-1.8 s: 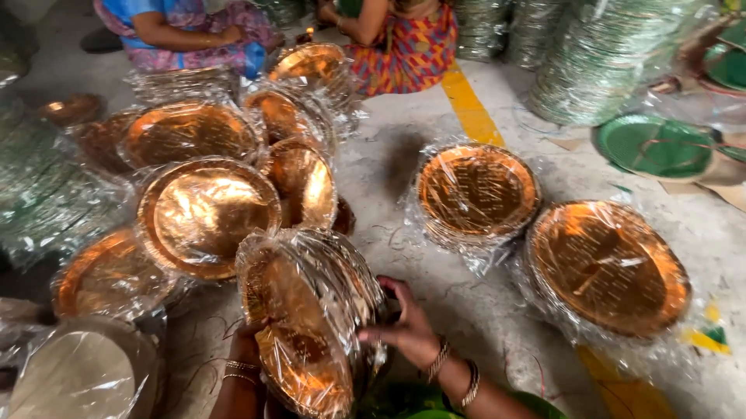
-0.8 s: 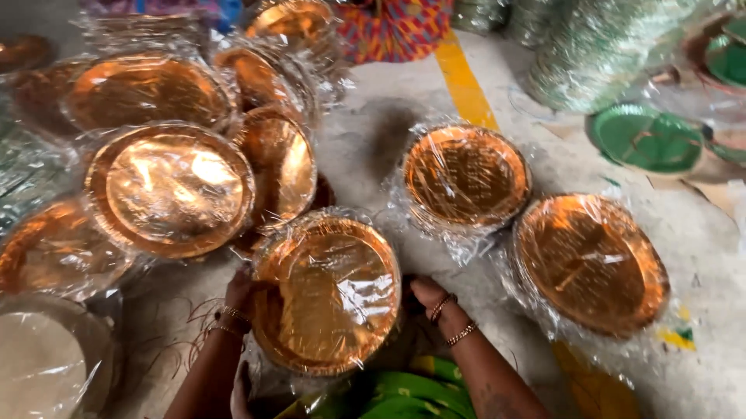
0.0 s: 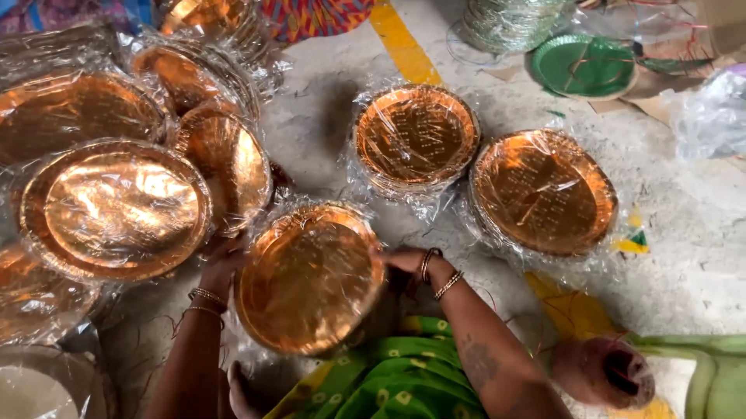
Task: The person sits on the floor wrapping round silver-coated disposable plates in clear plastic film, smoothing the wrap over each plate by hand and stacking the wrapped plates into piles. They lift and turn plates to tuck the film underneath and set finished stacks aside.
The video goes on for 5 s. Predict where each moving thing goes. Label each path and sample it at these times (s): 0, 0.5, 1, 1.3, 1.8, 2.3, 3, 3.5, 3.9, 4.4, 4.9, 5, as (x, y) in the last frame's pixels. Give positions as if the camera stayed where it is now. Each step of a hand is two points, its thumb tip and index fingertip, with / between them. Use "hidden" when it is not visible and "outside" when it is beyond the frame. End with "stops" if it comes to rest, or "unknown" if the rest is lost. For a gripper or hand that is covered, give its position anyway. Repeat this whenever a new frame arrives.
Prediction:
large stack of wrapped copper plates: (310, 283) (321, 271) (362, 294) (362, 294) (313, 272) (314, 274) (334, 279) (336, 278) (309, 294) (308, 263) (272, 269) (265, 273)
thin wrapped pack of copper plates: (309, 278) (309, 266) (295, 259) (247, 240) (177, 218) (210, 239) (249, 251) (256, 251) (296, 253) (303, 258) (234, 265) (228, 269)
left hand: (241, 259)/(238, 244) (261, 292)/(248, 290) (254, 291)/(250, 288) (217, 273)/(219, 266) (149, 278)/(169, 283) (180, 294)/(197, 296) (201, 294)/(214, 297) (201, 288)/(209, 292) (229, 271)/(225, 274) (254, 279)/(236, 273) (239, 294)/(240, 295) (237, 297)/(232, 295)
right hand: (369, 260)/(382, 276) (373, 230)/(383, 240) (337, 235)/(348, 213) (322, 252)/(319, 209) (366, 237)/(381, 230) (351, 236)/(358, 214) (360, 234)/(368, 215) (363, 273)/(374, 221) (379, 238)/(384, 233) (373, 217)/(377, 244) (326, 245)/(317, 239) (316, 241)/(307, 235)

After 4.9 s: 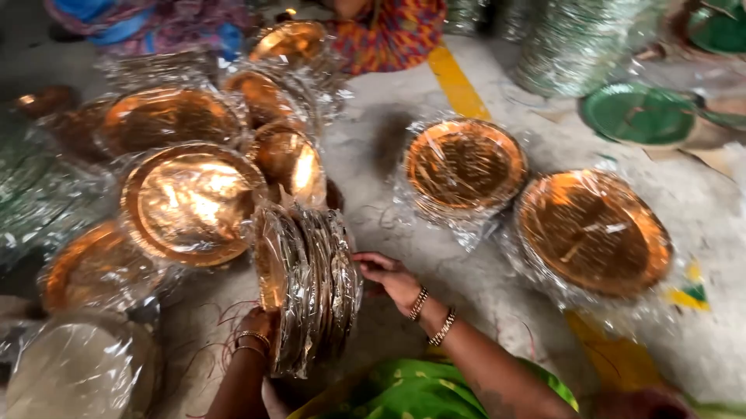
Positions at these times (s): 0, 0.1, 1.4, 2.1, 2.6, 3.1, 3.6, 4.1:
thin wrapped pack of copper plates: (273, 279) (268, 283) (259, 302) (267, 299) (270, 297) stops
left hand: (272, 309)/(273, 311) (271, 312)/(266, 309) (259, 326)/(257, 316) (260, 328)/(256, 318) (273, 324)/(258, 320) stops
right hand: (363, 269)/(355, 262) (354, 264)/(346, 257) (358, 271)/(350, 232) (351, 277)/(341, 246) (334, 276)/(335, 252) (333, 288)/(328, 253) (314, 293)/(329, 264) (306, 287)/(321, 262)

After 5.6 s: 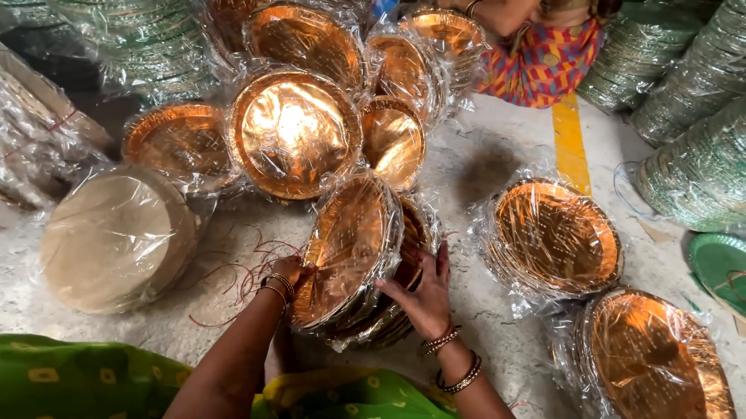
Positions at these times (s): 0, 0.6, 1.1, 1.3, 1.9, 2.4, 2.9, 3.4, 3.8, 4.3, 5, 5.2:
large stack of wrapped copper plates: (364, 258) (361, 259) (364, 258) (365, 261) (393, 284) (412, 302) (419, 293) stops
small bundle of wrapped copper plates: (295, 133) (295, 133) (295, 133) (295, 133) (295, 133) (295, 133) (287, 126) (299, 142) (304, 153) (365, 250) (415, 277) (412, 284)
thin wrapped pack of copper plates: (344, 250) (346, 249) (350, 250) (354, 253) (396, 278) (414, 298) (420, 289) (420, 289) (420, 289) (420, 289) hidden hidden
left hand: (311, 267)/(299, 257) (308, 266)/(300, 258) (311, 266)/(302, 260) (310, 267)/(300, 258) (334, 265)/(331, 253) (356, 285)/(346, 279) (296, 184)/(274, 173) (259, 134)/(241, 128) (218, 131)/(203, 137) (325, 219)/(321, 214) (349, 240)/(344, 242) (352, 250)/(342, 254)
right hand: (378, 282)/(413, 251) (401, 284)/(422, 230) (409, 283)/(413, 251) (405, 267)/(418, 255) (465, 299)/(469, 296) (458, 280)/(493, 271) (382, 303)/(404, 269) (377, 303)/(400, 269) (394, 284)/(411, 263) (404, 301)/(434, 254) (487, 303)/(485, 298) (482, 313)/(481, 314)

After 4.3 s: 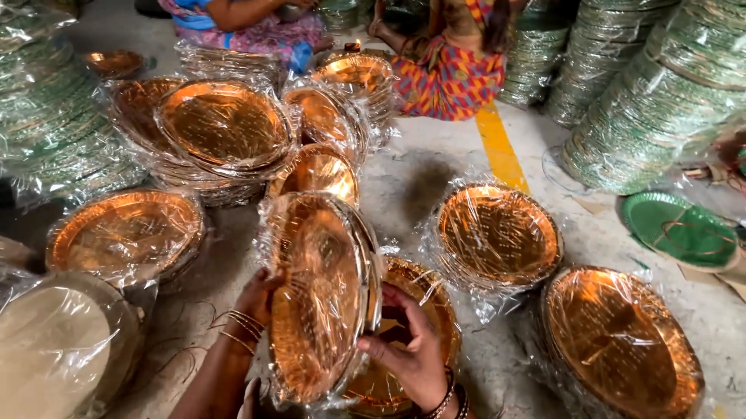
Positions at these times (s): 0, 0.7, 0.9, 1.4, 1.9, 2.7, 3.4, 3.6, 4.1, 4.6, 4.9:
small bundle of wrapped copper plates: (321, 298) (388, 310) (387, 318) (384, 322) (374, 322) (393, 333) stops
left hand: (283, 274)/(278, 270) (312, 289)/(307, 292) (318, 299)/(308, 305) (316, 313)/(305, 313) (307, 323)/(288, 318) (393, 356)/(419, 296) (382, 351)/(413, 301) (386, 348)/(416, 296) (391, 330)/(412, 297) (385, 348)/(378, 287) (387, 345)/(380, 288)
right hand: (362, 341)/(383, 287) (456, 319)/(453, 314) (455, 329)/(455, 330) (458, 334)/(458, 334) (454, 342)/(452, 342) (422, 373)/(419, 319) (417, 380)/(407, 320) (391, 399)/(395, 334) (396, 381)/(397, 339) (424, 382)/(417, 308) (424, 380)/(417, 305)

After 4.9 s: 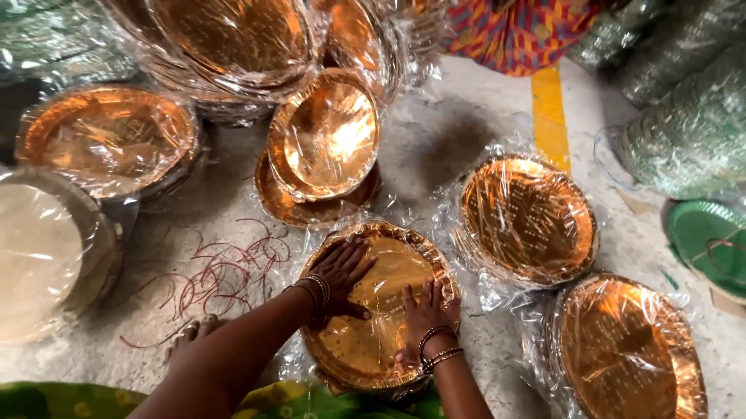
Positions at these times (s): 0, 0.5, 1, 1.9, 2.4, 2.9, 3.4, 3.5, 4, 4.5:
small bundle of wrapped copper plates: (380, 305) (381, 287) (402, 299) (420, 323) stops
left hand: (369, 318)/(373, 254) (365, 277)/(366, 236) (347, 260)/(332, 247) (364, 294)/(327, 265) (382, 288)/(373, 270) (387, 295)/(375, 276) (405, 348)/(397, 306) (409, 340)/(400, 311) (403, 338)/(393, 295) (402, 359)/(382, 321)
right hand: (401, 362)/(410, 281) (419, 337)/(452, 272) (451, 333)/(443, 337) (492, 288)/(531, 267) (408, 338)/(418, 264) (413, 338)/(421, 264) (424, 315)/(422, 259) (425, 319)/(421, 260) (433, 301)/(421, 258) (425, 320)/(420, 260)

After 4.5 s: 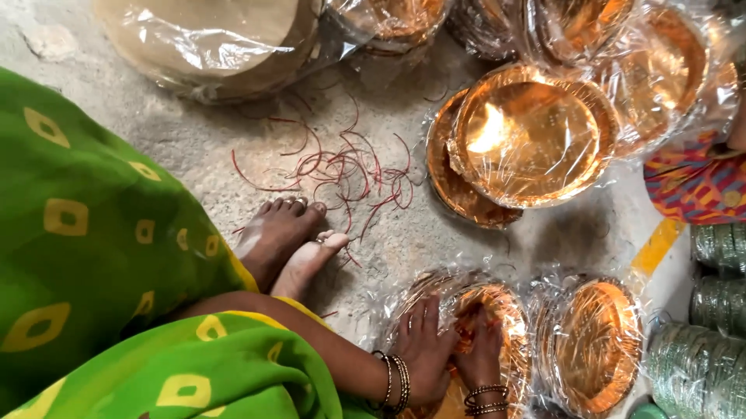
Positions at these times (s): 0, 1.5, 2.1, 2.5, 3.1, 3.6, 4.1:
left hand: (443, 375)/(448, 334) (435, 298)/(441, 283) (426, 296)/(436, 279) (433, 289)/(442, 279) (470, 298)/(458, 284) (438, 280)/(434, 244) (427, 277)/(423, 282)
right hand: (443, 350)/(484, 308) (431, 351)/(477, 311) (433, 407)/(481, 345) (423, 402)/(474, 339) (414, 403)/(468, 340) (486, 384)/(509, 399) (476, 388)/(462, 377)

